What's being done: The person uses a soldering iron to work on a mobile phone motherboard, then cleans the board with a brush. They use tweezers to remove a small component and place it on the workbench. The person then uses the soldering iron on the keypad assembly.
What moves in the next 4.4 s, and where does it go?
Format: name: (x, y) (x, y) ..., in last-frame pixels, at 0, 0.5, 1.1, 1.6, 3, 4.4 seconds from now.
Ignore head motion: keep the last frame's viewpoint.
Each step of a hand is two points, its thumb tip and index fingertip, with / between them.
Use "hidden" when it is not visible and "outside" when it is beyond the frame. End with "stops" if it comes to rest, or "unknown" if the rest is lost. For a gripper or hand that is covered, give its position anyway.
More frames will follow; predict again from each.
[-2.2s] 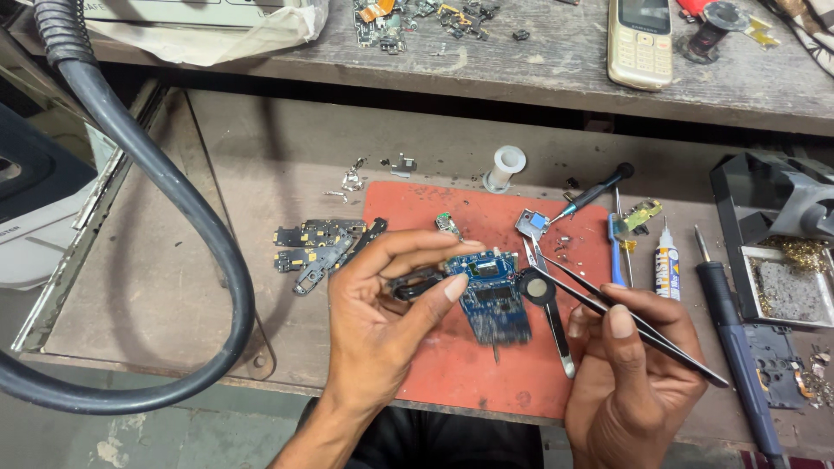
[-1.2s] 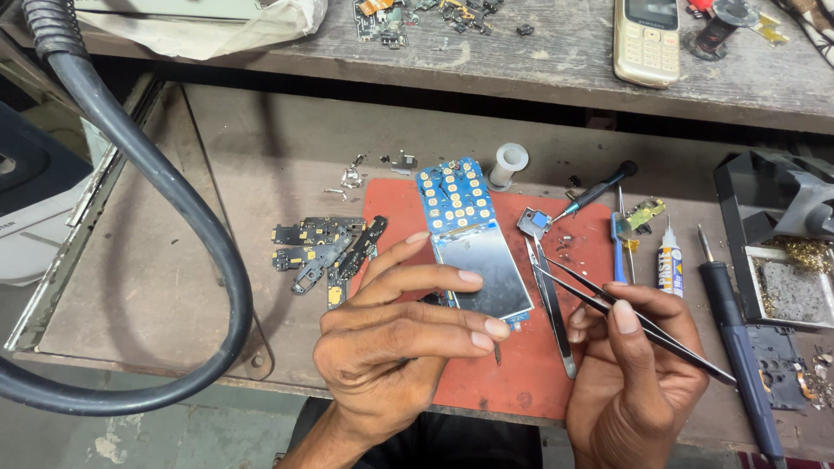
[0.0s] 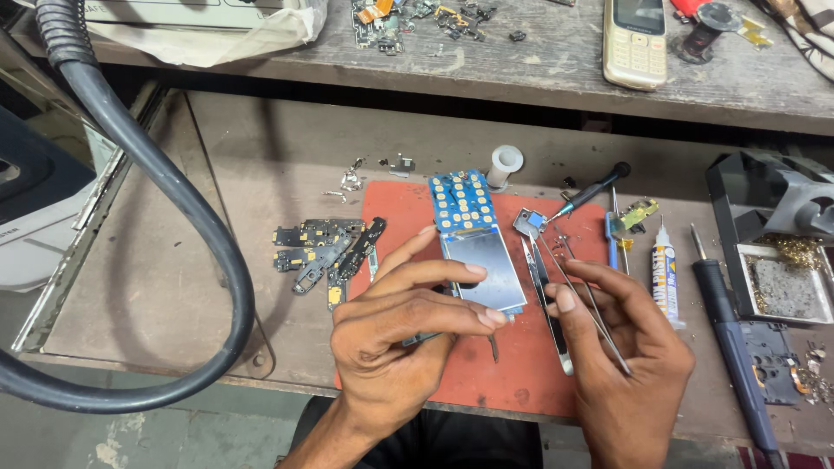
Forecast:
blue phone motherboard with screen: (476, 246) (485, 248) (497, 260) (509, 258) (492, 247) (510, 252)
pointed metal tweezers: (588, 309) (587, 287) (550, 255) stops
blue-handled soldering iron: (731, 344) (731, 344) (731, 344) (731, 344) (731, 344) (726, 312)
left hand: (461, 312)/(484, 325) (470, 315)/(492, 331) (475, 325)/(505, 325) (473, 320)/(476, 259) (491, 294)/(491, 255) (507, 292)/(509, 264)
right hand: (565, 299)/(576, 267) (555, 300)/(590, 258) (533, 312)/(524, 286) (547, 300)/(537, 286) (520, 282)/(520, 272) (724, 320)/(759, 314)

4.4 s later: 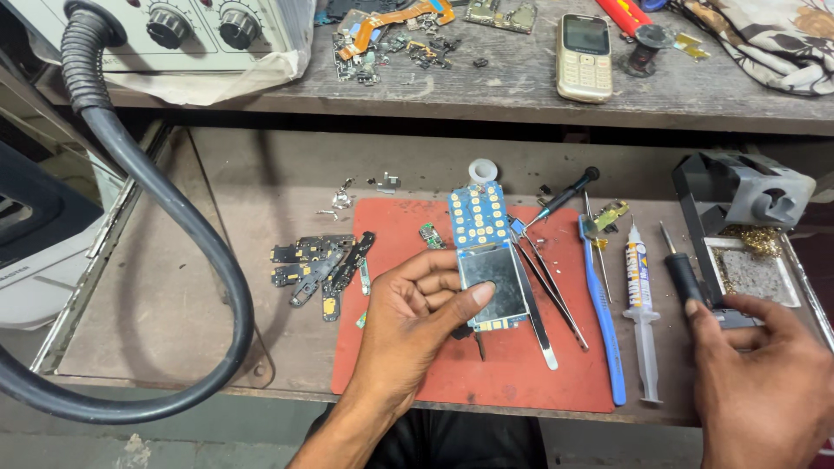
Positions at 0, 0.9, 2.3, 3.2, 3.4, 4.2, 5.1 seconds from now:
blue phone motherboard with screen: (487, 255) (479, 254) (455, 244) (476, 247) (476, 247) (443, 233) (438, 233)
blue-handled soldering iron: (695, 302) (741, 289) (680, 300) (612, 310) (611, 312) (653, 330) (640, 345)
left hand: (486, 292)/(487, 266) (479, 289)/(480, 263) (473, 296)/(457, 256) (476, 302)/(470, 266) (471, 297)/(469, 272) (458, 288)/(442, 272) (452, 286)/(438, 268)
right hand: (695, 310)/(727, 304) (721, 293)/(742, 275) (675, 292)/(664, 285) (591, 292)/(580, 255) (589, 293)/(577, 256) (626, 305)/(613, 312) (572, 316)/(577, 306)

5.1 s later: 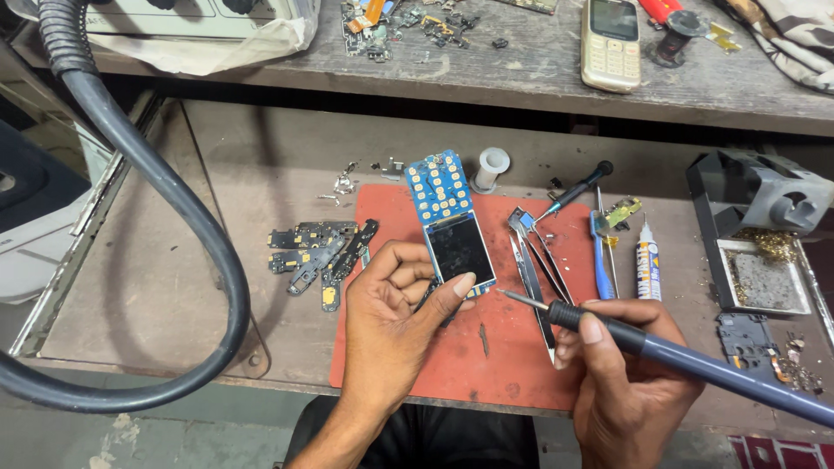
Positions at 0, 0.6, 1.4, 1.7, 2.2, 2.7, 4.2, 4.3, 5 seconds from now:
blue-handled soldering iron: (667, 354) (658, 354) (656, 355) (656, 357) (656, 360) (655, 362) (651, 372) (650, 373) (642, 377)
right hand: (589, 318)/(595, 307) (576, 322)/(584, 309) (572, 320)/(581, 311) (573, 322)/(582, 310) (572, 323)/(581, 314) (571, 324)/(581, 315) (570, 328)/(583, 323) (569, 327)/(582, 323) (560, 334)/(578, 321)

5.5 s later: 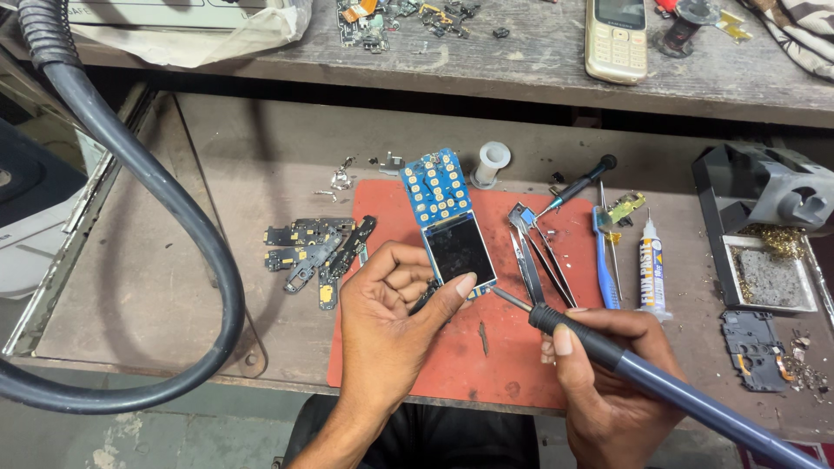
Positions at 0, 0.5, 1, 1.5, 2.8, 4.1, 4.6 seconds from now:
blue-handled soldering iron: (644, 375) (644, 374) (646, 373) (647, 374) (667, 332) (665, 332) (684, 348)
right hand: (564, 329)/(580, 318) (563, 331)/(580, 315) (565, 330)/(579, 317) (564, 330)/(580, 315) (586, 308)/(582, 310) (588, 302)/(583, 310) (611, 308)/(605, 314)

